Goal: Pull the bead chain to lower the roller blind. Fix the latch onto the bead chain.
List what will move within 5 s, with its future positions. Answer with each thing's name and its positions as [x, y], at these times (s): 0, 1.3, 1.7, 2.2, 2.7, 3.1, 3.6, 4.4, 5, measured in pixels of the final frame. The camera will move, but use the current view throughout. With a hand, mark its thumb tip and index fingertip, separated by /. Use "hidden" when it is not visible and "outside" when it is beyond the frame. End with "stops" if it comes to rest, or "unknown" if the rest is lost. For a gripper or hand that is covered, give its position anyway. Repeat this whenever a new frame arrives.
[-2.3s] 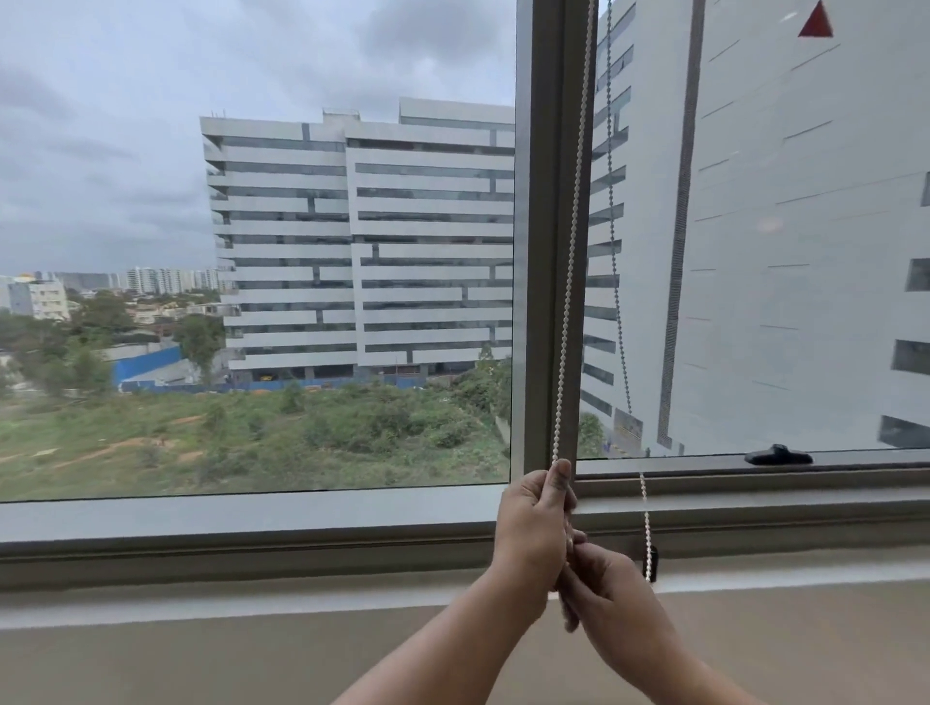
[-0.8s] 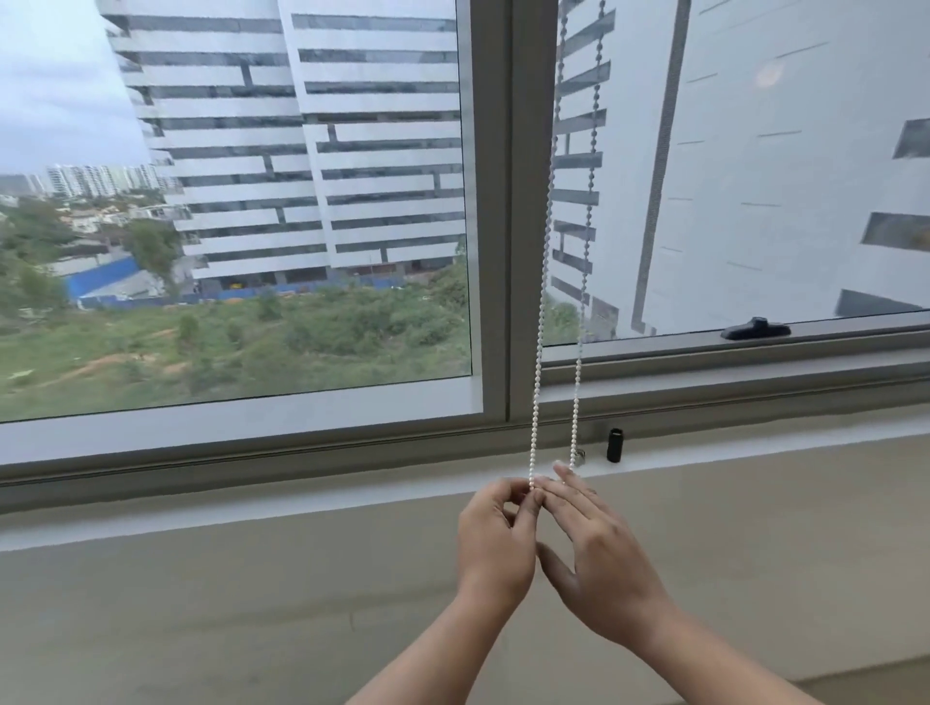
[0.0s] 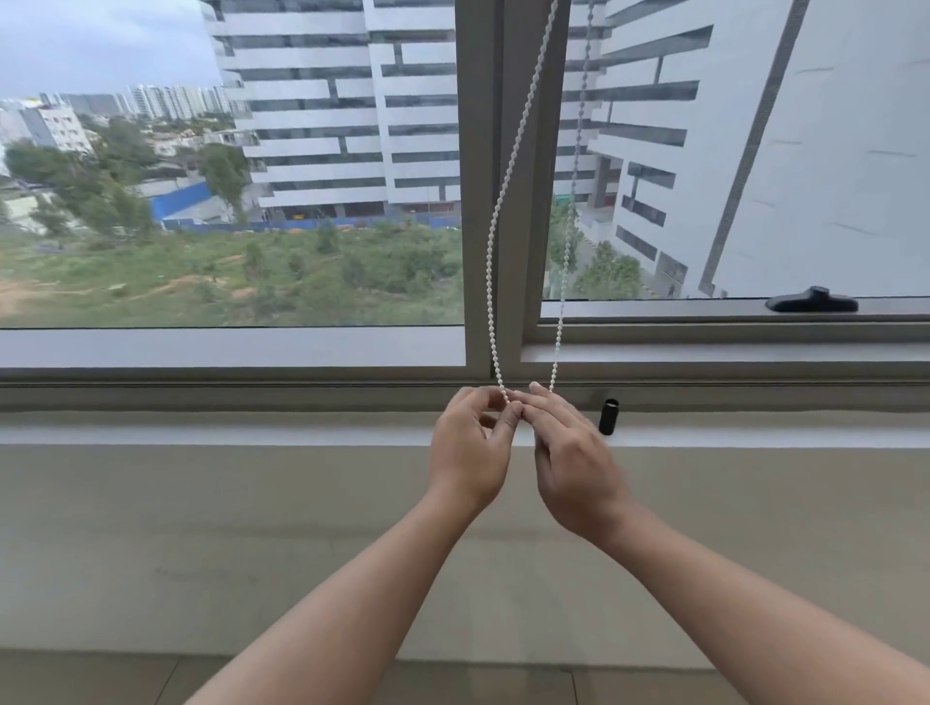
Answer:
white bead chain: [490, 283] [429, 349] [429, 349] [429, 349] [429, 349] [472, 263] [426, 266] [462, 277] [436, 276]
black latch body: [609, 416] [609, 416] [609, 416] [615, 415] [599, 408] [531, 351] [502, 339] [423, 424] [451, 426]
small silver latch cap: [568, 424] [568, 424] [568, 424] hidden hidden hidden hidden [393, 411] [416, 411]
left hand: [517, 402]/[517, 402] [564, 410]/[552, 393] [575, 420]/[565, 410] [570, 422]/[571, 420] [493, 385]/[512, 383] [474, 332]/[478, 346] [399, 386]/[394, 420] [399, 403]/[392, 395] [429, 416]/[414, 403]
right hand: [544, 432]/[513, 397] [614, 406]/[627, 390] [613, 398]/[624, 378] [606, 414]/[606, 401] [598, 398]/[595, 386] [530, 338]/[535, 324] [502, 329]/[513, 309] [415, 420]/[394, 410] [446, 421]/[425, 412]

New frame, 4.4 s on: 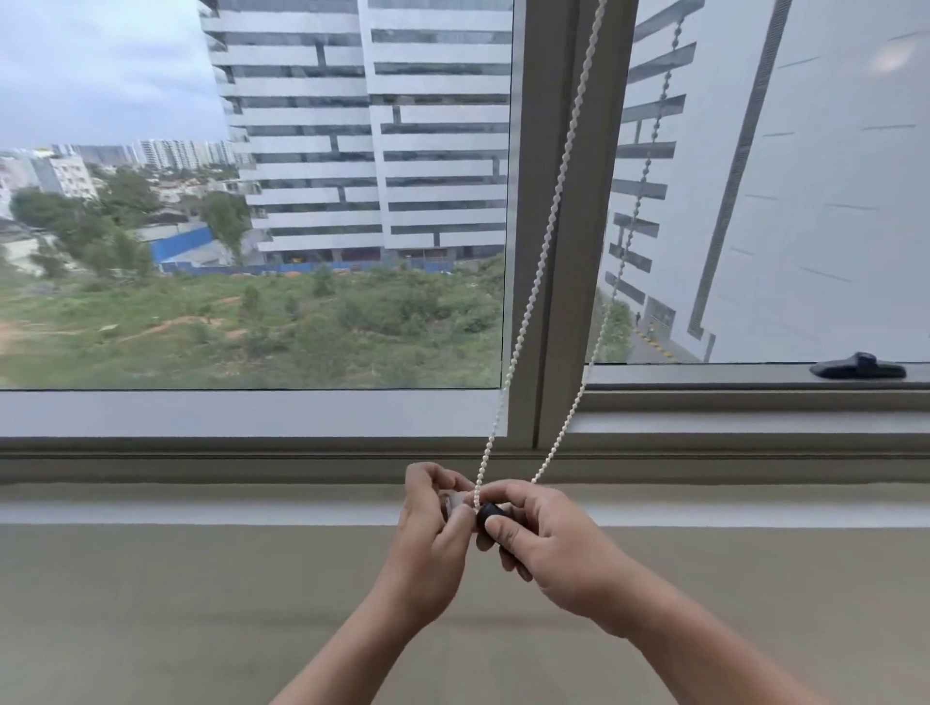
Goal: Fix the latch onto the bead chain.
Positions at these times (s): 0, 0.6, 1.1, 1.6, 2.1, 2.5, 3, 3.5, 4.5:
white bead chain: [517, 349] [492, 349] [531, 337] [596, 310] [581, 316] [588, 325] [563, 318] [483, 338] [465, 336]
black latch body: [497, 525] [527, 527] [551, 521] [597, 433] [582, 485] [576, 505] [604, 511] [678, 456] [626, 466]
small silver latch cap: [455, 504] [481, 503] [500, 498] [513, 451] [556, 449] [567, 467] [567, 464] [561, 471] [558, 467]
left hand: [464, 496]/[455, 486] [498, 511]/[476, 494] [510, 507]/[501, 488] [518, 453]/[514, 431] [559, 454]/[557, 420] [571, 466]/[592, 446] [562, 466]/[552, 458] [557, 475]/[553, 469] [556, 481]/[563, 466]
right hand: [487, 520]/[464, 508] [522, 520]/[499, 511] [540, 506]/[520, 486] [589, 415]/[598, 380] [564, 487]/[565, 492] [557, 501]/[552, 514] [578, 514]/[582, 487] [662, 443]/[647, 436] [620, 479]/[607, 447]

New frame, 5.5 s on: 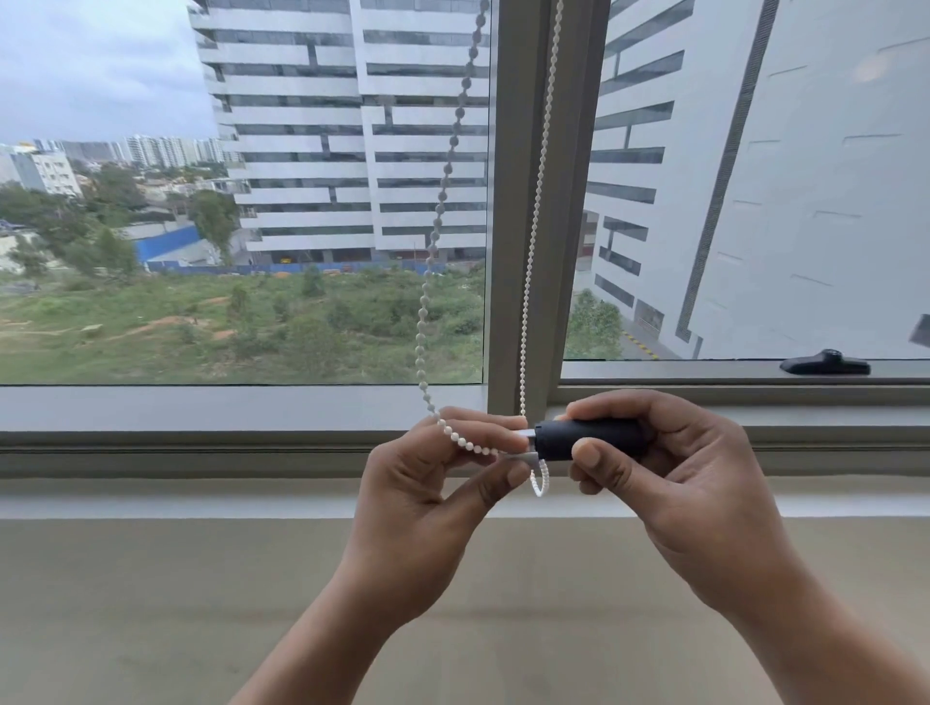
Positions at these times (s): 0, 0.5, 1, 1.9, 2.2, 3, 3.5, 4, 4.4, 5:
white bead chain: [421, 327] [412, 326] [410, 335] [404, 334] [402, 336] [390, 335] [490, 345] [537, 348] [544, 354] [549, 357]
black latch body: [589, 439] [592, 440] [592, 442] [593, 442] [588, 444] [587, 444] [588, 452] [593, 459] [598, 458] [609, 480]
small silver latch cap: [520, 448] [521, 444] [520, 446] [521, 444] [517, 443] [517, 444] [515, 450] [522, 463] [525, 455] [531, 468]
left hand: [523, 465]/[524, 442] [520, 453]/[525, 427] [517, 456]/[522, 438] [520, 460]/[520, 443] [515, 456]/[516, 442] [530, 463]/[508, 395] [519, 457]/[534, 423] [529, 481]/[539, 438] [547, 466]/[554, 441] [548, 477]/[561, 486]
right hand: [577, 456]/[570, 422] [586, 452]/[573, 423] [584, 460]/[575, 423] [580, 460]/[572, 421] [581, 453]/[566, 427] [568, 448]/[557, 426] [562, 481]/[560, 434] [583, 452]/[563, 440] [583, 468]/[572, 441] [583, 493]/[583, 450]

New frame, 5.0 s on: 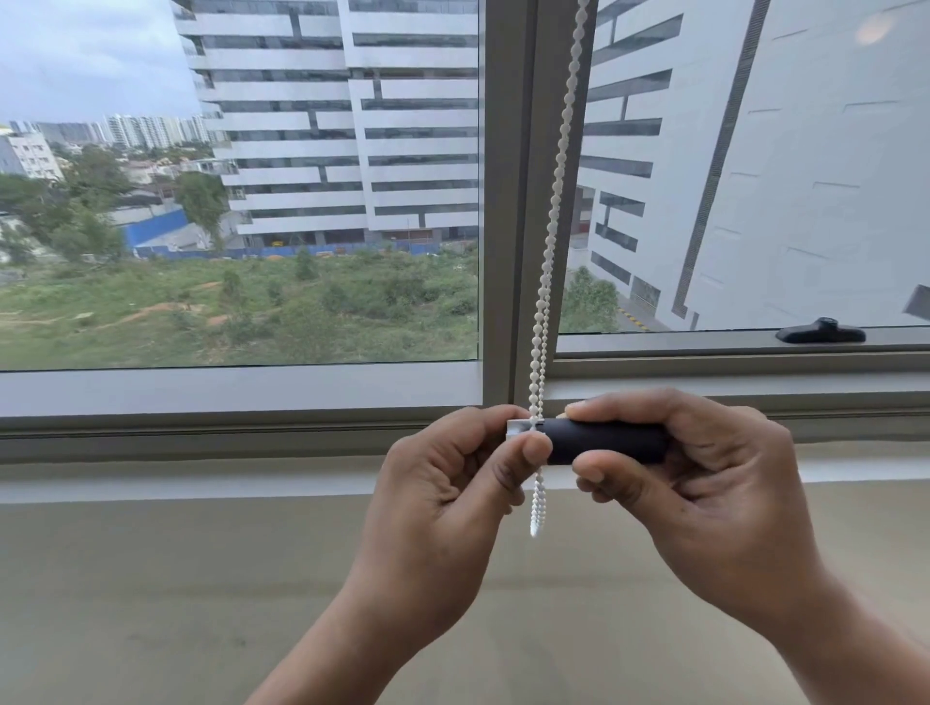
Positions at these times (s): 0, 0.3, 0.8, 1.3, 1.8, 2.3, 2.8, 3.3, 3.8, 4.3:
white bead chain: [541, 320] [536, 318] [535, 321] [520, 308] [516, 319] [496, 307] [479, 310] [495, 308] [496, 314] [504, 315]
small silver latch cap: [523, 433] [531, 433] [530, 442] [528, 445] [531, 452] [536, 451] [526, 445] [530, 446] [527, 452] [531, 457]
left hand: [540, 441]/[553, 451] [550, 453]/[562, 419] [545, 446]/[553, 422] [535, 419]/[561, 423] [517, 430]/[506, 325] [560, 477]/[552, 421] [554, 474]/[535, 410] [545, 473]/[539, 406] [544, 469]/[543, 414] [550, 481]/[550, 422]
right hand: [575, 456]/[576, 413] [592, 434]/[581, 407] [598, 436]/[568, 419] [567, 454]/[569, 422] [582, 462]/[570, 429] [597, 464]/[585, 429] [578, 478]/[582, 418] [580, 476]/[576, 424] [572, 485]/[568, 424] [581, 485]/[579, 430]

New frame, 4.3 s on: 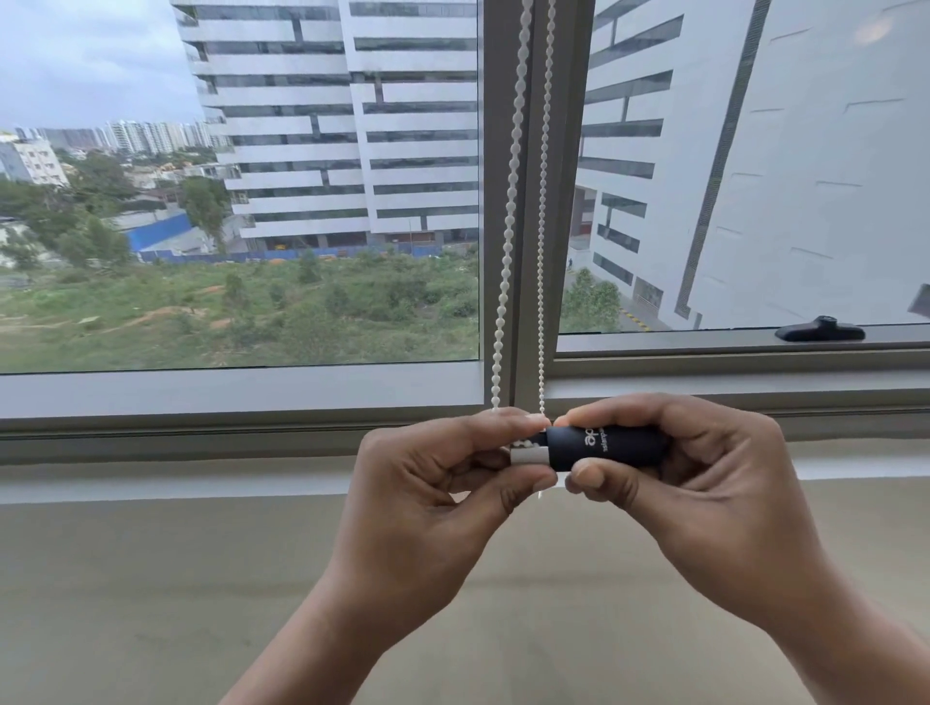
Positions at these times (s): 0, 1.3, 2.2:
white bead chain: [501, 313] [554, 290] [558, 298]
black latch body: [604, 446] [544, 485] [540, 477]
left hand: [547, 473]/[547, 416] [545, 474]/[541, 462] [544, 480]/[523, 452]
right hand: [577, 477]/[575, 424] [537, 488]/[548, 475] [522, 492]/[541, 465]

